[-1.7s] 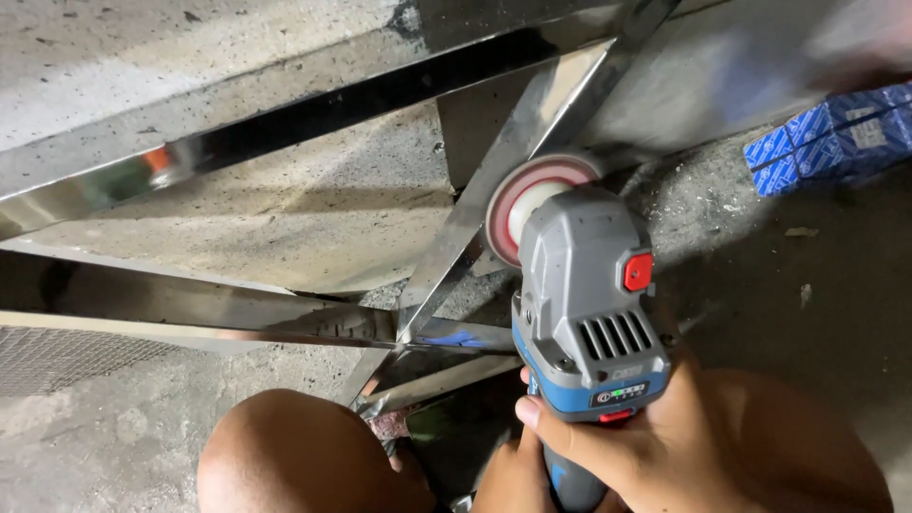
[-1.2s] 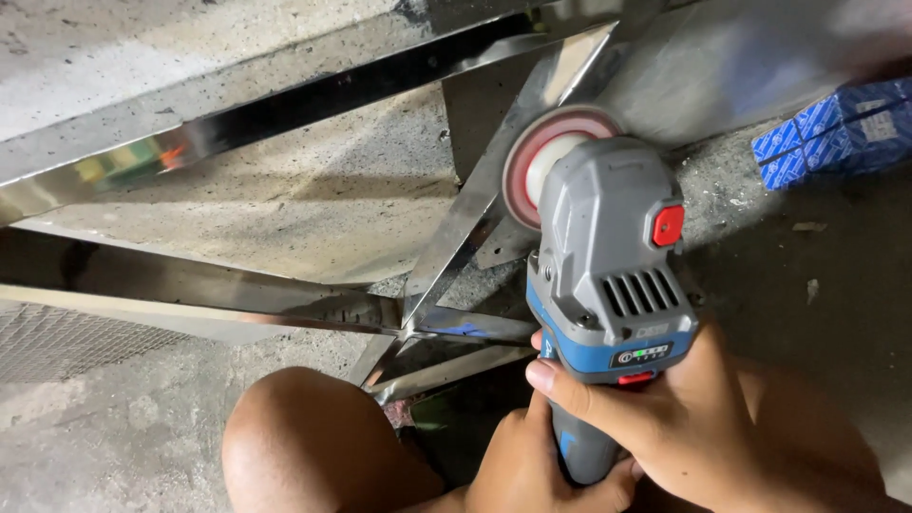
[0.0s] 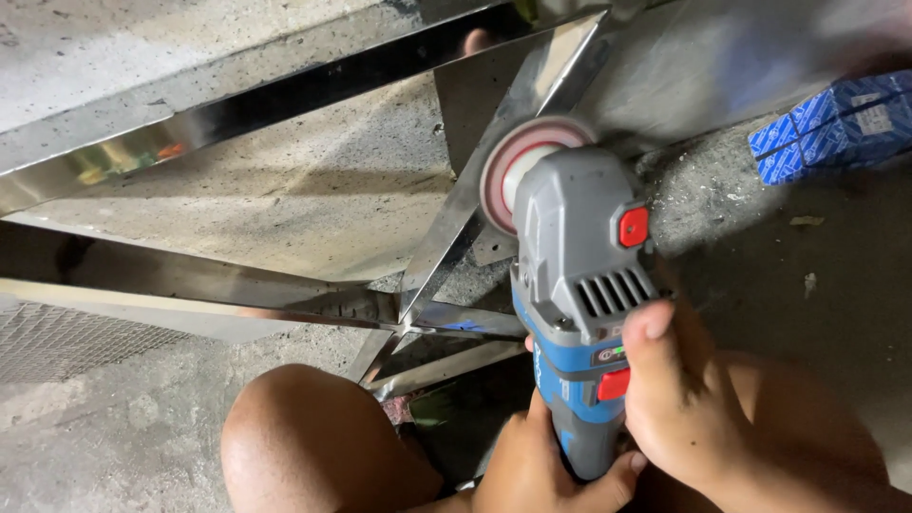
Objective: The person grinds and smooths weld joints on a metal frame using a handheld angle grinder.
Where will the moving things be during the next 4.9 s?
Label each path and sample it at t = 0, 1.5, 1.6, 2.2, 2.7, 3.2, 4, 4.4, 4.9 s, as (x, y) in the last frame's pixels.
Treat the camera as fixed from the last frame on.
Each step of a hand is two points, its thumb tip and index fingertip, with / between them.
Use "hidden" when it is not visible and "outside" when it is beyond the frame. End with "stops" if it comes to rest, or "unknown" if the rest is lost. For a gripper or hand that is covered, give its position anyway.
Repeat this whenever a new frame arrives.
blue and gray angle grinder: (579, 325) (599, 309) (598, 312) (588, 331) (611, 302) (645, 276) (622, 305) (622, 304) (630, 310)
left hand: (626, 474)/(586, 365) (625, 470)/(590, 361) (624, 475)/(589, 369) (618, 498)/(572, 389) (622, 477)/(575, 368) (638, 453)/(585, 372) (634, 482)/(578, 377) (621, 480)/(580, 371) (622, 489)/(590, 380)
right hand: (655, 320)/(600, 279) (684, 295)/(595, 267) (676, 300)/(584, 268) (622, 355)/(583, 288) (672, 315)/(595, 254) (731, 276)/(634, 208) (685, 312)/(603, 252) (675, 314)/(606, 244) (691, 316)/(610, 266)

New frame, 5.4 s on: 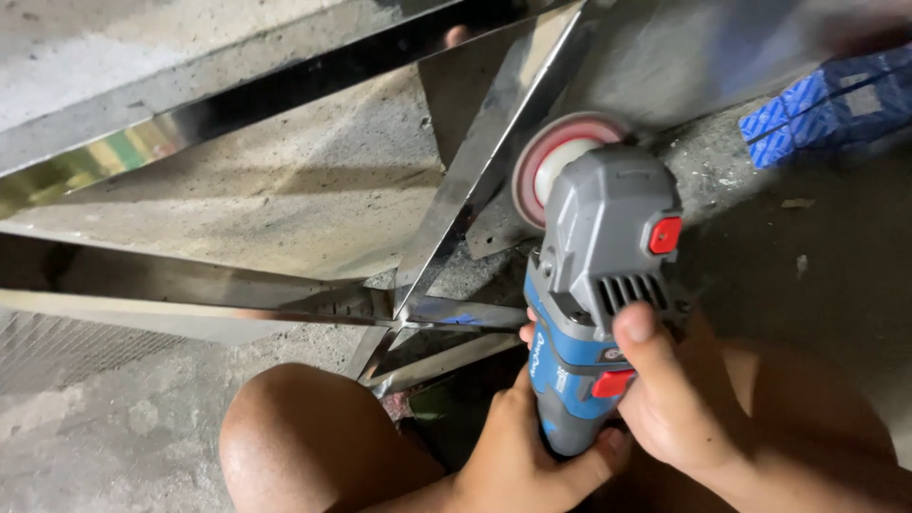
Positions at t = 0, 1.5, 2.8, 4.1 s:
blue and gray angle grinder: (593, 325) (573, 314) (581, 317) (573, 315)
left hand: (609, 450)/(589, 360) (587, 436)/(571, 347) (597, 440)/(580, 355) (608, 444)/(583, 352)
right hand: (631, 315)/(558, 277) (600, 306)/(565, 240) (622, 292)/(561, 255) (606, 292)/(553, 257)

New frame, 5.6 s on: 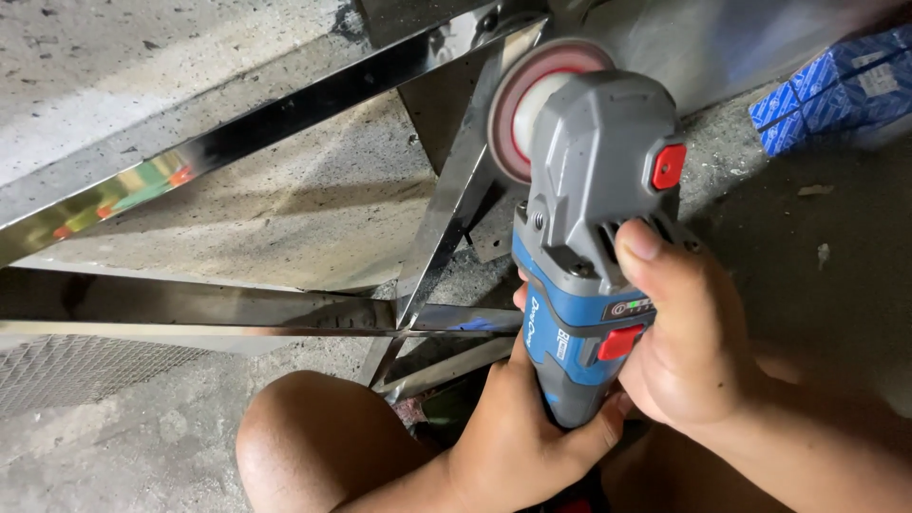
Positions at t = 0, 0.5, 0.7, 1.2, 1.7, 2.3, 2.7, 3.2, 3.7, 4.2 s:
blue and gray angle grinder: (589, 278) (579, 296) (594, 280) (587, 302) (591, 285) (577, 320) (562, 337) (555, 336) (562, 319) (559, 331)
left hand: (618, 417)/(585, 317) (620, 425)/(597, 350) (624, 416)/(594, 326) (636, 436)/(608, 356) (632, 420)/(600, 324) (631, 455)/(594, 351) (624, 470)/(590, 366) (620, 467)/(592, 366) (620, 454)/(586, 354) (624, 464)/(586, 359)
right hand: (632, 243)/(554, 213) (619, 261)/(550, 240) (641, 240)/(564, 216) (630, 264)/(558, 248) (642, 249)/(560, 227) (608, 290)/(546, 275) (585, 304)/(536, 310) (576, 306)/(530, 316) (588, 294)/(535, 287) (580, 301)/(532, 303)

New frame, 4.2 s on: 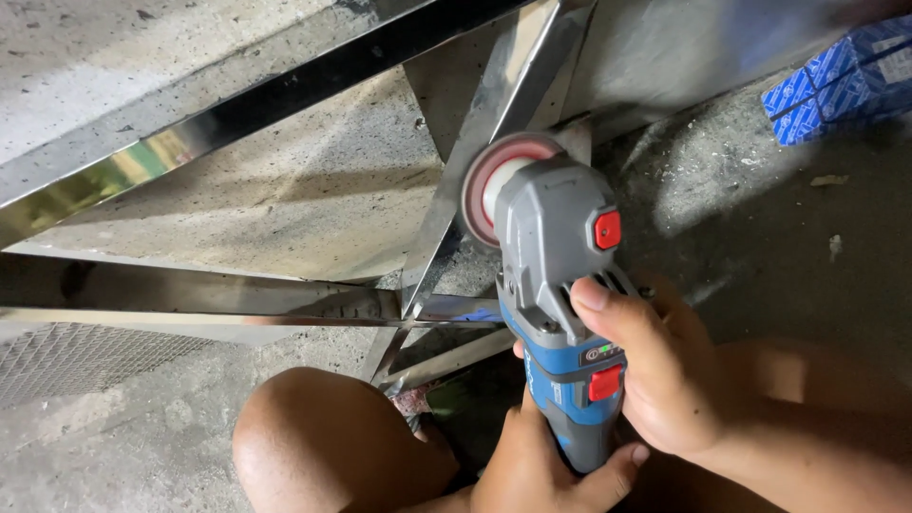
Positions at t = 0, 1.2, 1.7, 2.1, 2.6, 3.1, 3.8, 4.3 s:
blue and gray angle grinder: (567, 325) (576, 305) (589, 302) (576, 319) (570, 325) (566, 332) (595, 338) (613, 345)
left hand: (630, 461)/(594, 355) (631, 440)/(601, 348) (634, 440)/(602, 338) (634, 458)/(595, 344) (629, 456)/(598, 354) (630, 466)/(599, 364) (634, 500)/(595, 407) outside/(557, 464)
right hand: (590, 295)/(540, 296) (606, 279)/(550, 253) (627, 269)/(556, 256) (602, 294)/(548, 292) (593, 298)/(542, 296) (582, 305)/(539, 309) (614, 393)/(574, 306) (598, 383)/(577, 336)

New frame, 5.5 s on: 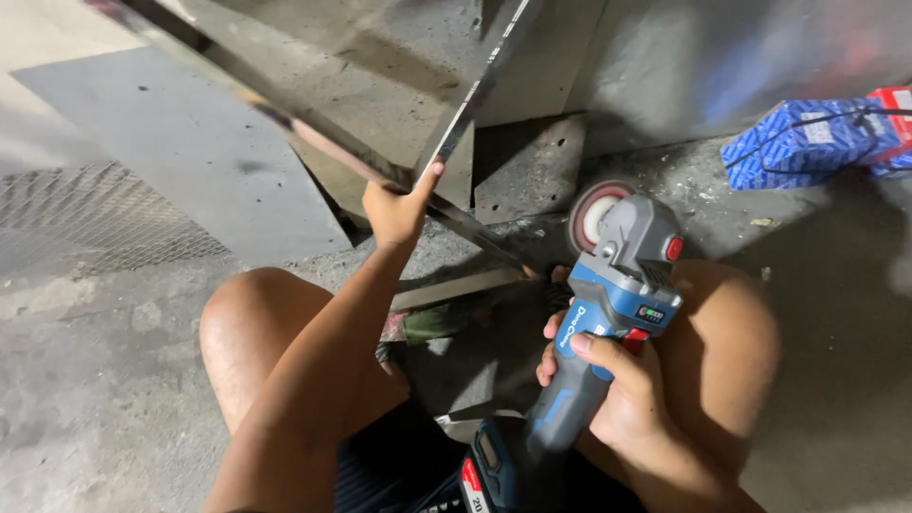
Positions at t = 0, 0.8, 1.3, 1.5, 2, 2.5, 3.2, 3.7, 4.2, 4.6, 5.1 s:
blue and gray angle grinder: (601, 325) (602, 326) (705, 379) (705, 392) (653, 393) (665, 375) (611, 410) (598, 408) (605, 392) (587, 398) (625, 381)
stainless steel tube frame: (415, 191) (131, 150) (151, 353) (195, 387) (230, 389) (259, 409) (276, 400) stops
left hand: (437, 165)/(419, 189) (201, 143)/(148, 150) (230, 351)/(170, 367) (273, 385)/(220, 398) (307, 378)/(261, 377) (330, 394)/(287, 412) (332, 398)/(290, 397) (333, 401)/(288, 415) (331, 404)/(287, 417) (332, 403)/(280, 424) (333, 401)/(276, 428)
right hand: (582, 345)/(567, 295) (585, 349)/(570, 306) (709, 404)/(674, 324) (719, 419)/(675, 334) (649, 456)/(624, 347) (723, 420)/(656, 331) (615, 447)/(598, 402) (604, 448)/(593, 417) (606, 427)/(596, 397) (590, 435)/(581, 404) (628, 409)/(617, 372)

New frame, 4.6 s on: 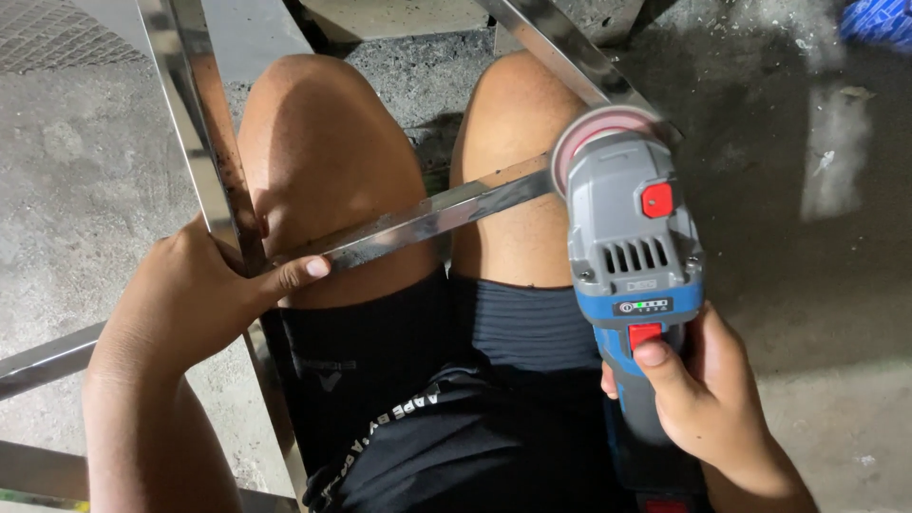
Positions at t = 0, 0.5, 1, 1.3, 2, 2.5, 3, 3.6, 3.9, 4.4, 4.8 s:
blue and gray angle grinder: (638, 305) (687, 290) (651, 298) (717, 289) (743, 310) (739, 313) (724, 313) (729, 312) (719, 311) (691, 312) (711, 307)
stainless steel tube frame: (249, 271) (249, 269) (253, 268) (249, 274) (239, 284) (251, 285) (258, 276) (263, 273) (272, 267) (279, 264) (281, 263)
left hand: (321, 275)/(258, 293) (322, 274)/(253, 297) (328, 271)/(261, 277) (317, 275)/(247, 252) (311, 318)/(229, 179) (203, 232)/(220, 268) (371, 259)/(227, 219) (347, 244)/(174, 159) (372, 241)/(174, 131) (375, 237)/(178, 121) (371, 236)/(181, 127)
right hand: (637, 346)/(626, 310) (687, 323)/(675, 278) (651, 337)/(640, 300) (730, 317)/(705, 274) (820, 332)/(732, 241) (806, 336)/(742, 244) (772, 339)/(712, 256) (772, 333)/(712, 268) (757, 326)/(693, 273) (705, 329)/(674, 281) (727, 321)/(687, 276)

